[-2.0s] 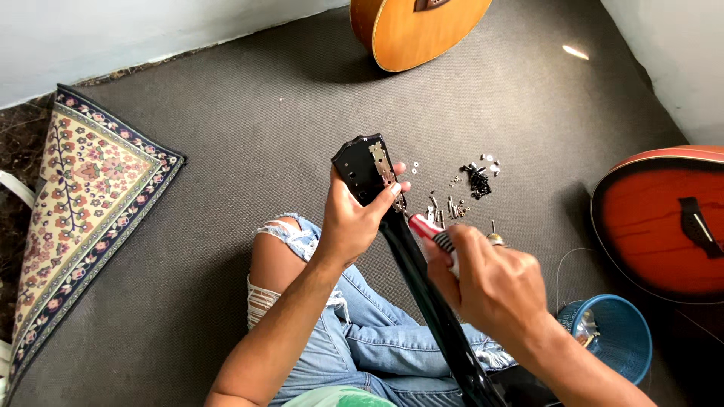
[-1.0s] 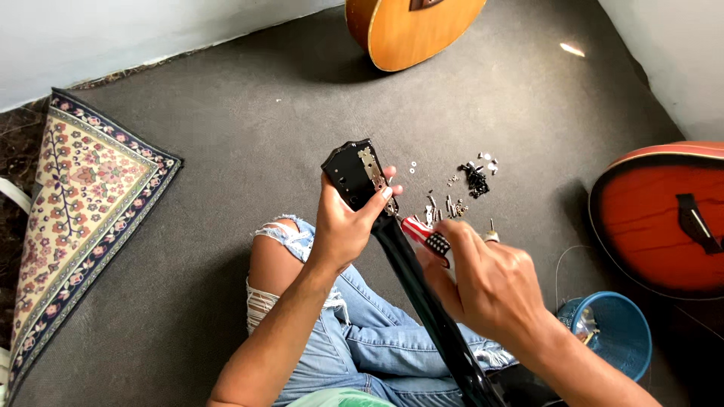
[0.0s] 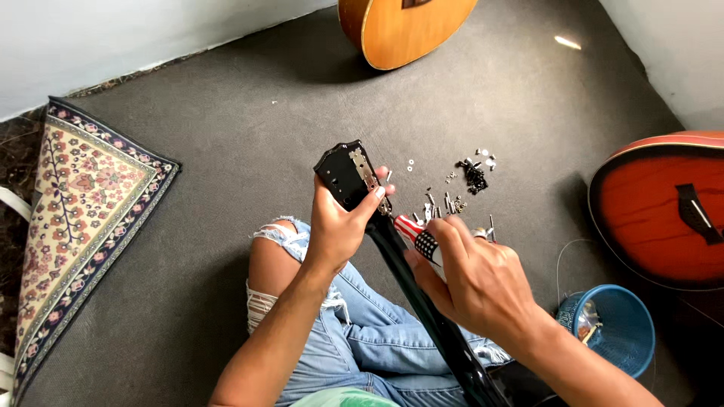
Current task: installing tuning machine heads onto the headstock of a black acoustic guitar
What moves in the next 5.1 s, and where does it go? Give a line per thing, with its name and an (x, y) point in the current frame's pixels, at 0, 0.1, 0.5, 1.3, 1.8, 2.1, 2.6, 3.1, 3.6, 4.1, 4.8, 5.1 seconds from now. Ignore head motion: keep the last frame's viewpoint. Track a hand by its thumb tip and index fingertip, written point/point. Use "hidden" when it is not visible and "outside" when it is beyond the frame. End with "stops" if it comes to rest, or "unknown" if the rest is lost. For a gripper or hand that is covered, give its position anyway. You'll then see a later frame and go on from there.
screwdriver with American flag handle: (420, 239) (418, 239) (419, 241) (424, 241) (421, 249) (438, 237) (460, 209) (416, 180) (411, 181) (384, 178) (373, 154) (378, 143)
left hand: (380, 189)/(357, 163) (381, 191)/(357, 164) (381, 191)/(358, 163) (378, 195)/(356, 168) (380, 195)/(356, 167) (383, 197)/(353, 168) (375, 182)/(362, 165) (373, 173)/(381, 178) (373, 174)/(374, 173) (368, 176)/(359, 157) (373, 161)/(363, 161) (383, 154)/(373, 161)
right hand: (411, 254)/(435, 237) (416, 261)/(423, 234) (417, 259)/(427, 245) (414, 257)/(447, 238) (415, 270)/(433, 238) (438, 258)/(462, 238) (467, 230)/(492, 191) (420, 207)/(432, 170) (415, 206)/(425, 171) (382, 203)/(387, 175) (370, 161)/(382, 152) (380, 154)/(388, 138)

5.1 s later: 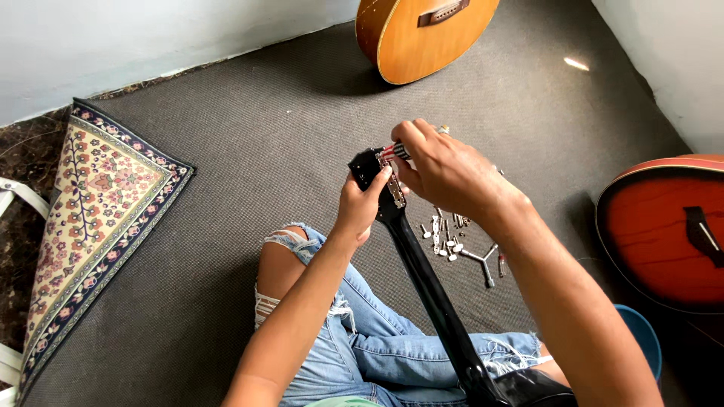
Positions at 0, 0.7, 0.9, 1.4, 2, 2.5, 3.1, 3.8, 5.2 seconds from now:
black acoustic guitar: (434, 300) (435, 298) (434, 299) (434, 299) (437, 301) (447, 310) (456, 331) stops
screwdriver with American flag handle: (396, 151) (397, 153) (393, 152) (384, 156) (428, 166) (473, 301) (486, 346) (490, 324) (465, 201)
left hand: (399, 162)/(388, 169) (399, 162)/(387, 169) (392, 170)/(382, 175) (388, 168)/(381, 173) (381, 168)/(374, 167) (390, 179)/(387, 173) (417, 214)/(417, 210) (402, 218)/(404, 218) (390, 216)/(403, 213)
right hand: (397, 162)/(406, 147) (391, 163)/(408, 152) (383, 165)/(403, 151) (375, 171)/(392, 158) (418, 191)/(424, 139) (471, 316)/(470, 328) (480, 358)/(482, 372) (486, 353)/(496, 324) (458, 202)/(463, 203)

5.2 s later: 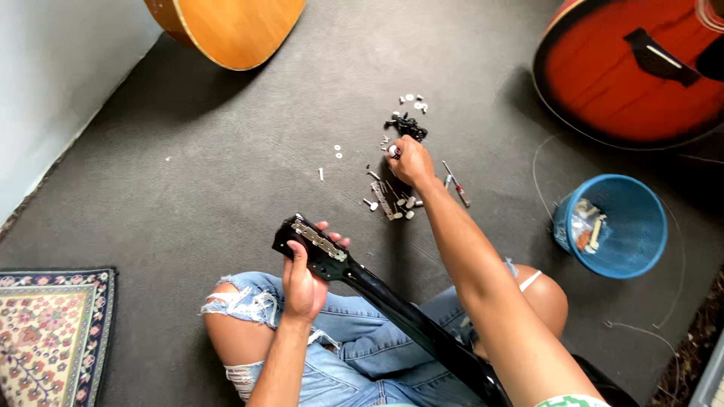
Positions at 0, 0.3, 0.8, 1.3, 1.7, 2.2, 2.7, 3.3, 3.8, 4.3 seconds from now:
black acoustic guitar: (413, 322) (400, 311) (397, 313) (391, 326) (387, 329) (384, 332) (391, 333) (387, 333) (394, 333) (395, 332)
screwdriver with American flag handle: (394, 151) (385, 148) (369, 166) (331, 230) (330, 238) (335, 237) (336, 234) (347, 222) (350, 244) (347, 241)
left hand: (293, 239)/(309, 224) (288, 239)/(310, 223) (302, 239)/(313, 227) (302, 235)/(301, 230) (300, 238)/(297, 235) (299, 239)/(296, 235) (306, 238)/(300, 234) (311, 240)/(307, 232) stops
right hand: (388, 157)/(394, 154) (379, 155)/(387, 150) (353, 175)/(354, 174) (311, 243)/(308, 241) (310, 248)/(307, 242) (315, 244)/(313, 238) (314, 244)/(312, 238) (327, 235)/(321, 224) (355, 238)/(360, 227) (351, 237)/(355, 228)

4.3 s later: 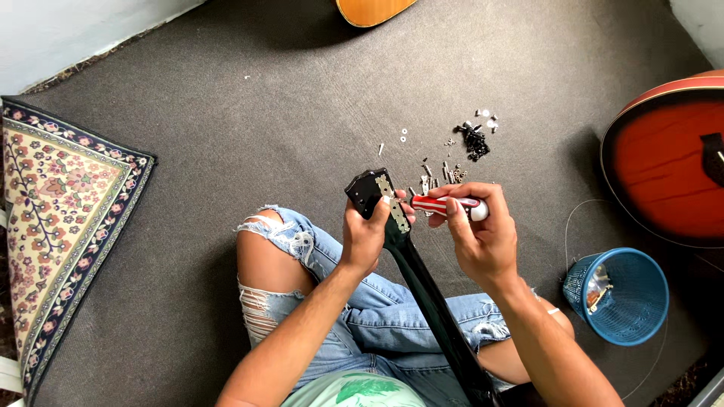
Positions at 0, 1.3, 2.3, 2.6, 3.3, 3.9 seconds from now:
screwdriver with American flag handle: (445, 206) (419, 223) (404, 198) (400, 198) (401, 201) (407, 200)
right hand: (452, 203)/(455, 198) (404, 235)/(398, 221) (403, 214)/(419, 201) stops

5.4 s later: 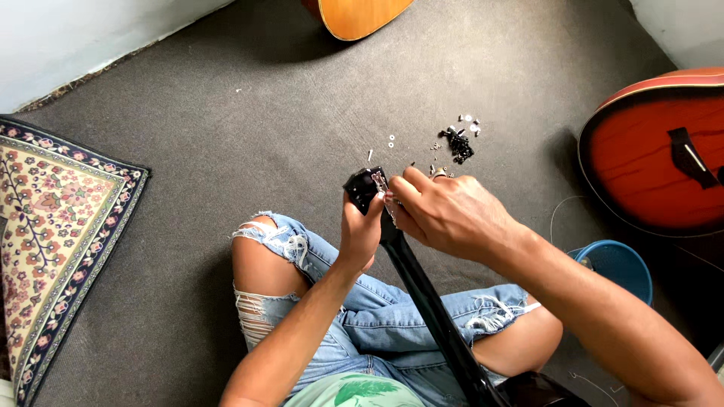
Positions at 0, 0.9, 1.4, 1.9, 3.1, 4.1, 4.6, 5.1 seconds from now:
black acoustic guitar: (430, 305) (430, 302) (431, 301) (429, 301) (431, 301) (441, 305) (445, 304) (449, 309)
screwdriver with American flag handle: (395, 198) (410, 190) (409, 191) (410, 192) (416, 187) (485, 223) (447, 276) (468, 175)
left hand: (385, 191)/(372, 180) (383, 202)/(373, 184) (384, 206)/(374, 188) (387, 205)/(377, 184) (384, 208)/(371, 185) (387, 214)/(391, 195) (388, 215)/(391, 190) (379, 219)/(379, 205)
right hand: (394, 212)/(405, 197) (407, 203)/(422, 189) (408, 209)/(417, 193) (405, 202)/(418, 187) (414, 197)/(429, 180) (491, 239)/(494, 217) (429, 296)/(438, 280) (458, 182)/(459, 187)

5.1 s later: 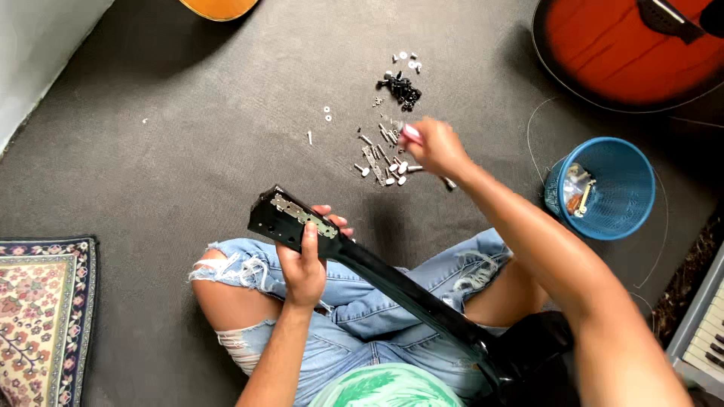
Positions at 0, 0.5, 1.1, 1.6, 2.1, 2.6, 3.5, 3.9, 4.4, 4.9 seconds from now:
black acoustic guitar: (416, 296) (398, 288) (398, 290) (390, 302) (389, 308) (384, 313) (408, 304) stops
screwdriver with American flag handle: (411, 133) (388, 115) (374, 173) (359, 230) (334, 232) (336, 217) (366, 231) (352, 242) (352, 239) (340, 254)
left hand: (314, 227)/(312, 210) (307, 229)/(301, 214) (310, 222)/(312, 206) (324, 232)/(301, 207) (322, 239)/(302, 216) (324, 239)/(300, 215) (322, 222)/(306, 198) stops
right hand: (403, 144)/(405, 149) (387, 126)/(390, 122) (358, 190)/(365, 186) (337, 241)/(339, 237) (339, 245)/(334, 229) (333, 237)/(334, 226) (363, 242)/(354, 221) (352, 249)/(350, 237) (353, 244)/(353, 234) (346, 264)/(332, 252)

